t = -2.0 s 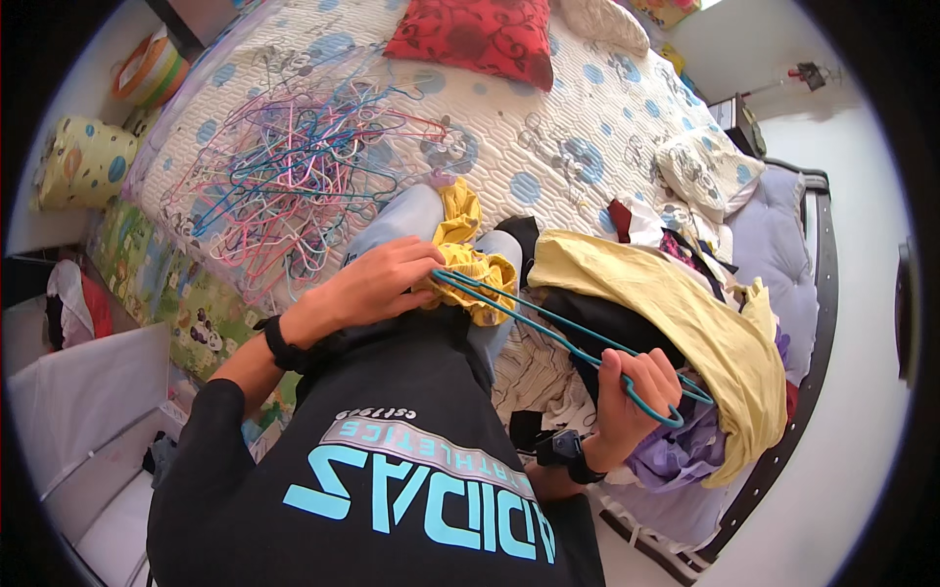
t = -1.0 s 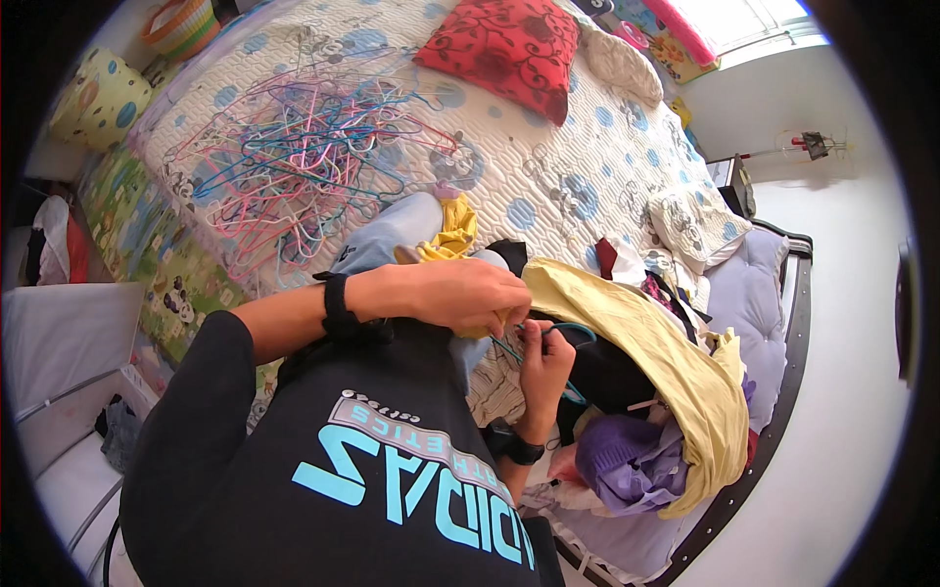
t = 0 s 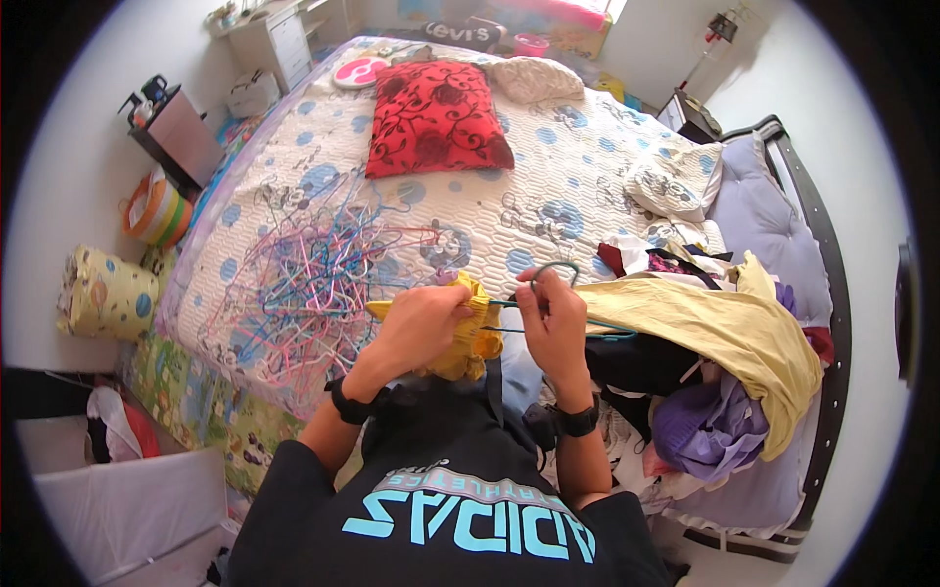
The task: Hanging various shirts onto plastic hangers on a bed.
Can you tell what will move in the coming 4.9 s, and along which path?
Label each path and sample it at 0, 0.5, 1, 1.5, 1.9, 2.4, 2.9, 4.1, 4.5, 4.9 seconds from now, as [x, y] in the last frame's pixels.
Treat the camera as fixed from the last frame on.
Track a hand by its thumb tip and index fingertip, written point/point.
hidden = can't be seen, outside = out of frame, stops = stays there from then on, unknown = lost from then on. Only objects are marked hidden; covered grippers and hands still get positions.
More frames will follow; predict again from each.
yellow polka-dot pants: [467, 335] [447, 327] [449, 309] [494, 319] [488, 327] [473, 328] [487, 281] [509, 332] [501, 341] [499, 343]
dark teal hanger: [507, 316] [525, 285] [446, 209] [502, 266] [511, 298] [498, 286] [520, 237] [533, 307] [533, 308] [529, 315]
left hand: [469, 309]/[459, 306] [418, 292]/[421, 283] [325, 246]/[330, 241] [362, 262]/[365, 258] [419, 290]/[420, 284] [396, 263]/[398, 261] [486, 258]/[485, 257] [450, 310]/[460, 297] [443, 297]/[452, 285] [463, 297]/[478, 285]
right hand: [519, 291]/[524, 286] [494, 342]/[491, 335] [563, 333]/[576, 323] [626, 344]/[637, 342] [583, 327]/[592, 311] [570, 336]/[572, 324] [559, 309]/[565, 302] [633, 340]/[647, 324] [589, 354]/[606, 344] [590, 350]/[585, 337]

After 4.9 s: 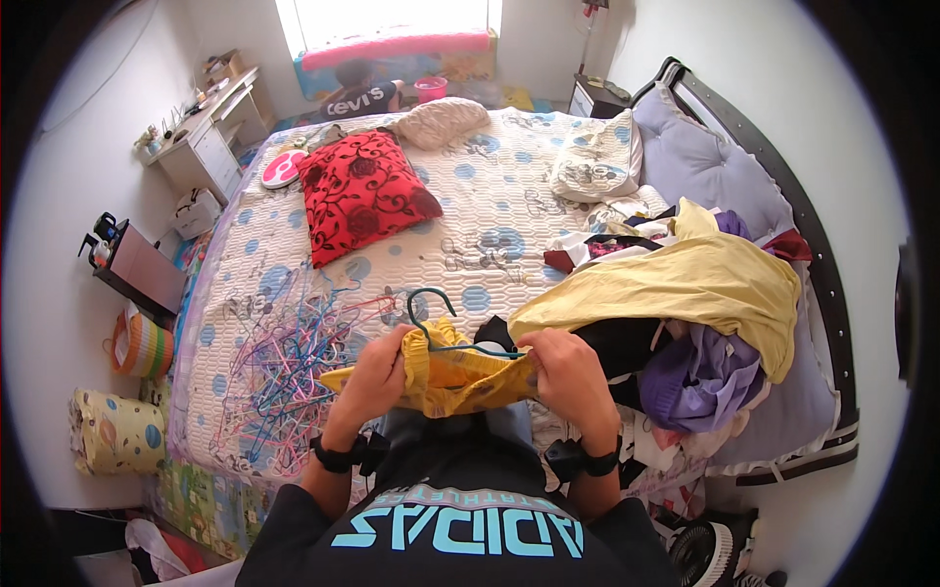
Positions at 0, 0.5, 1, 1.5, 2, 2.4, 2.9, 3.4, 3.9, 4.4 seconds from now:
yellow polka-dot pants: [458, 379] [450, 385] [458, 378] [456, 369] [419, 326] [447, 140] [472, 234] stops
dark teal hanger: [441, 348] [446, 364] [471, 345] [461, 318] [435, 242] [502, 277] [543, 300] [543, 300] [543, 300] hidden
blue hanger: hidden hidden hidden hidden hidden hidden hidden hidden [426, 397] [501, 416]
left hand: [407, 349]/[416, 335] [409, 362]/[419, 346] [377, 346]/[376, 336] [382, 345]/[374, 341] [290, 398]/[285, 396] [320, 447]/[318, 448] [298, 426]/[283, 419] [325, 395]/[322, 397] [418, 417]/[418, 414] [418, 412]/[419, 406]
right hand: [537, 355]/[528, 346] [495, 355]/[488, 348] [554, 332]/[547, 333] [547, 330]/[556, 318] [512, 280]/[519, 278] [544, 151]/[534, 152] [523, 331]/[520, 333] [519, 370]/[517, 374] [466, 368]/[463, 371] [452, 380]/[452, 387]

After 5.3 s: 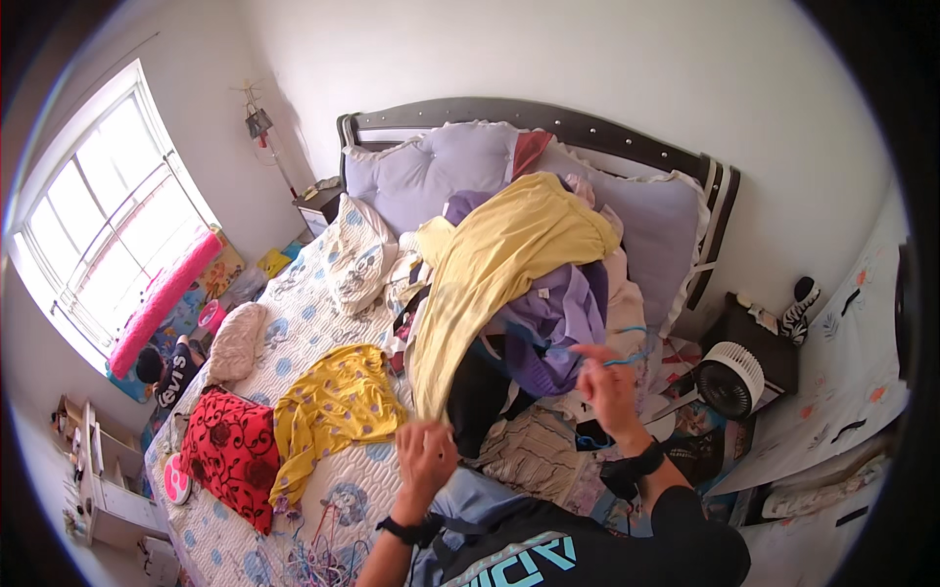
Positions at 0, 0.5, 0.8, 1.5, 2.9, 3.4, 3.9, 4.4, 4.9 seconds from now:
pale yellow pants: [492, 264] [489, 263] [462, 322] [472, 364] [403, 452] [389, 470] [376, 489] [372, 507] [338, 538]
blue hanger: [609, 360] [578, 346] [572, 328] [557, 366] [445, 459] [445, 464] [409, 495] [327, 477] [268, 514]
left hand: [447, 438]/[446, 426] [408, 390]/[408, 370] [380, 483]/[380, 467] [442, 355]/[413, 334] [411, 493]/[402, 483] [390, 514]/[378, 506] [380, 530]/[361, 522] [328, 522]/[323, 522] [266, 571]/[269, 564]
right hand: [592, 363]/[572, 349] [607, 344]/[592, 341] [603, 340]/[591, 339] [597, 370]/[586, 372] [412, 459]/[421, 455] [423, 455]/[422, 455] [397, 478]/[398, 483] [384, 488]/[380, 474] [403, 513]/[387, 508]

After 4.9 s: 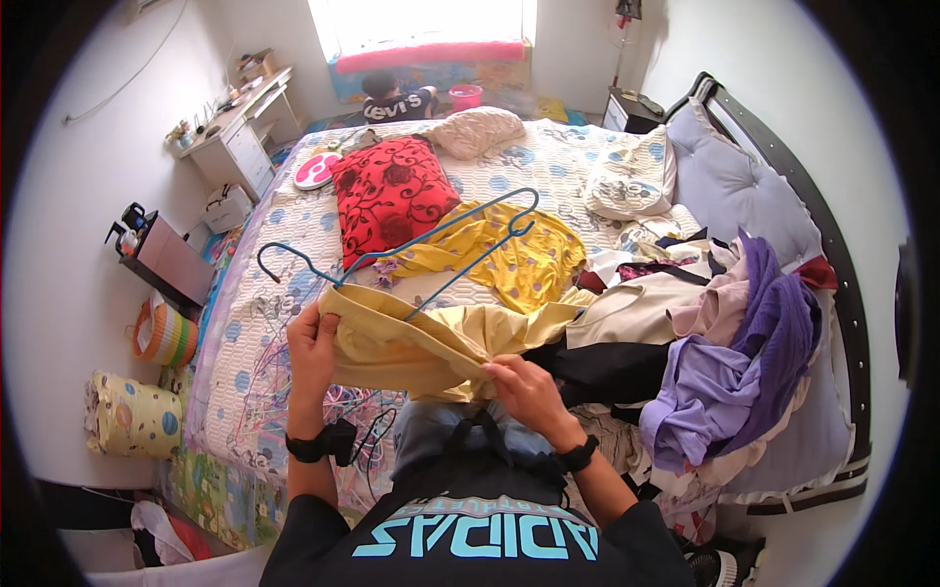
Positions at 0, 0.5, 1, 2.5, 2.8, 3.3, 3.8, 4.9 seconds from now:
pale yellow pants: [419, 345] [425, 351] [463, 360] [473, 409] [454, 404] [447, 118] [480, 251] [479, 248]
blue hanger: [397, 271] [399, 279] [424, 335] [477, 377] [452, 355] [535, 318] [573, 299] hidden
left hand: [335, 309]/[343, 306] [322, 313]/[334, 310] [354, 343]/[356, 347] [400, 398]/[397, 390] [378, 405]/[373, 399] [307, 365]/[287, 346] [368, 420]/[358, 411] [367, 408]/[363, 405]
right hand: [491, 386]/[489, 371] [493, 400]/[501, 385] [577, 363]/[592, 346] [532, 396]/[536, 390] [507, 361]/[510, 355] [553, 108]/[543, 103] [546, 305]/[542, 317] [535, 394]/[538, 391]

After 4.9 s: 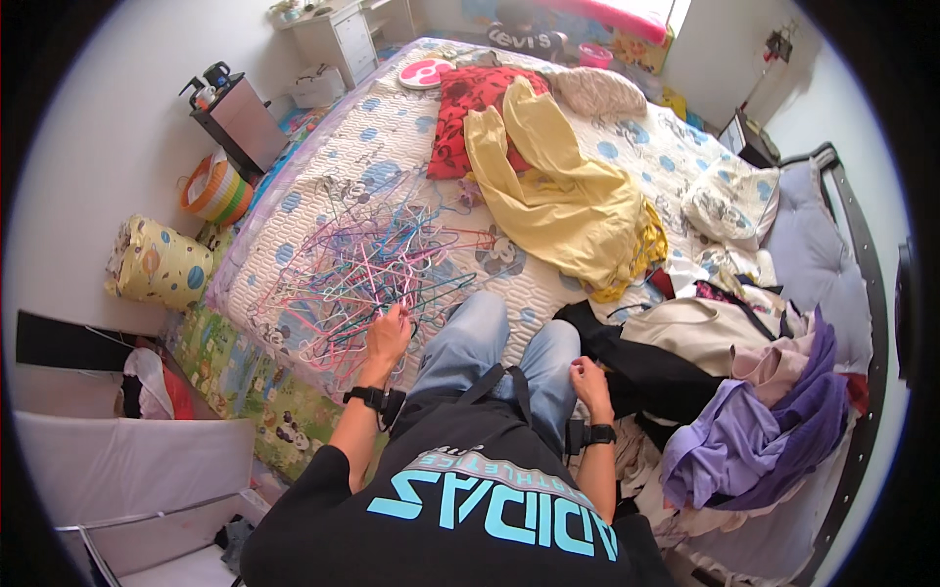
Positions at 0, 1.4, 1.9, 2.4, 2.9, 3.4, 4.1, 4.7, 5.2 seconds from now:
teal hanger: hidden [436, 322] [576, 373] [802, 515] [770, 486] [730, 486] [711, 445] [460, 361] [613, 394]
lavender garment: [727, 443] [727, 443] [727, 443] [727, 443] [727, 443] [712, 429] [665, 377] [491, 319] [468, 286]
dark purple knit garment: [805, 404] [805, 404] [805, 404] [805, 404] [805, 404] [789, 431] [773, 422] [565, 367] [515, 372]
left hand: [406, 319]/[403, 314] [387, 334]/[388, 327] [547, 322]/[558, 320] [564, 346]/[572, 347] [531, 347]/[535, 349] [675, 420]/[682, 419] [627, 346]/[636, 345] [448, 358]/[464, 345] [449, 293]/[468, 310]
right hand: [573, 367]/[576, 365] [472, 358]/[477, 347] [580, 398]/[581, 384] [775, 516]/[791, 517] [750, 480]/[755, 482] [697, 474]/[709, 478] [677, 429]/[691, 426] [439, 418]/[428, 404] [628, 422]/[624, 418]

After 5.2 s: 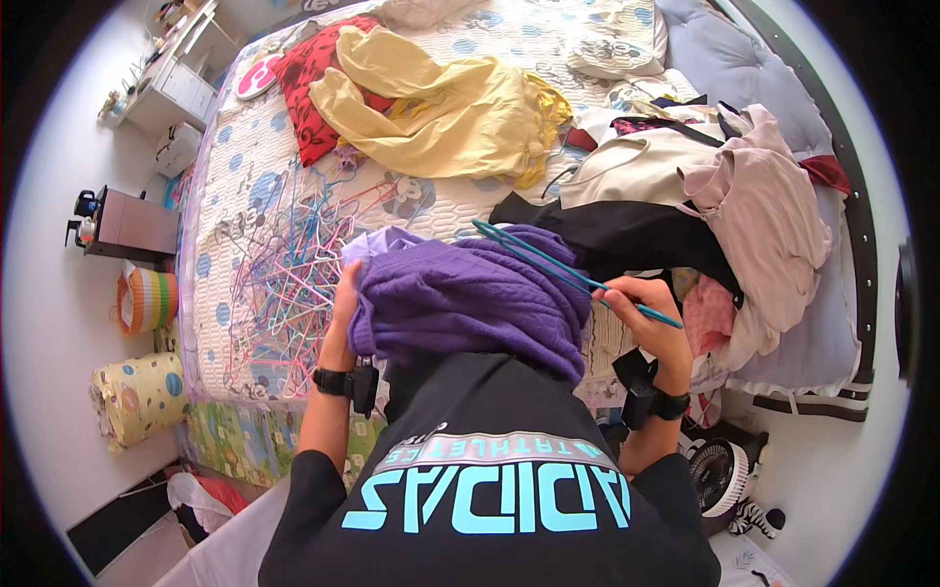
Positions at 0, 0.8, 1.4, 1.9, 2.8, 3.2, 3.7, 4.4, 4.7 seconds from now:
teal hanger: [573, 276] [475, 284] [538, 263] [519, 280] [633, 229] [610, 231] [631, 266] [614, 261] [665, 266]
lavender garment: [374, 247] [422, 320] [445, 311] [441, 313] [506, 182] [517, 207] [528, 232] [421, 252] [456, 200]
dark purple knit garment: [470, 301] [428, 269] [428, 269] [428, 269] [435, 230] [481, 276] [477, 280] [499, 248] [541, 220]
left hand: [367, 262]/[394, 268] [494, 375]/[488, 362] [417, 362]/[403, 356] [409, 384]/[402, 341] [496, 258]/[519, 233] [463, 234]/[454, 220] [352, 201]/[382, 197] [584, 254]/[579, 258] [597, 273]/[590, 275]
right hand: [603, 297]/[598, 294] [474, 313]/[473, 285] [567, 293]/[566, 293] [516, 292]/[526, 282] [587, 210]/[569, 188] [606, 196]/[604, 227] [626, 250]/[630, 274] [573, 248]/[568, 259] [657, 231]/[625, 241]

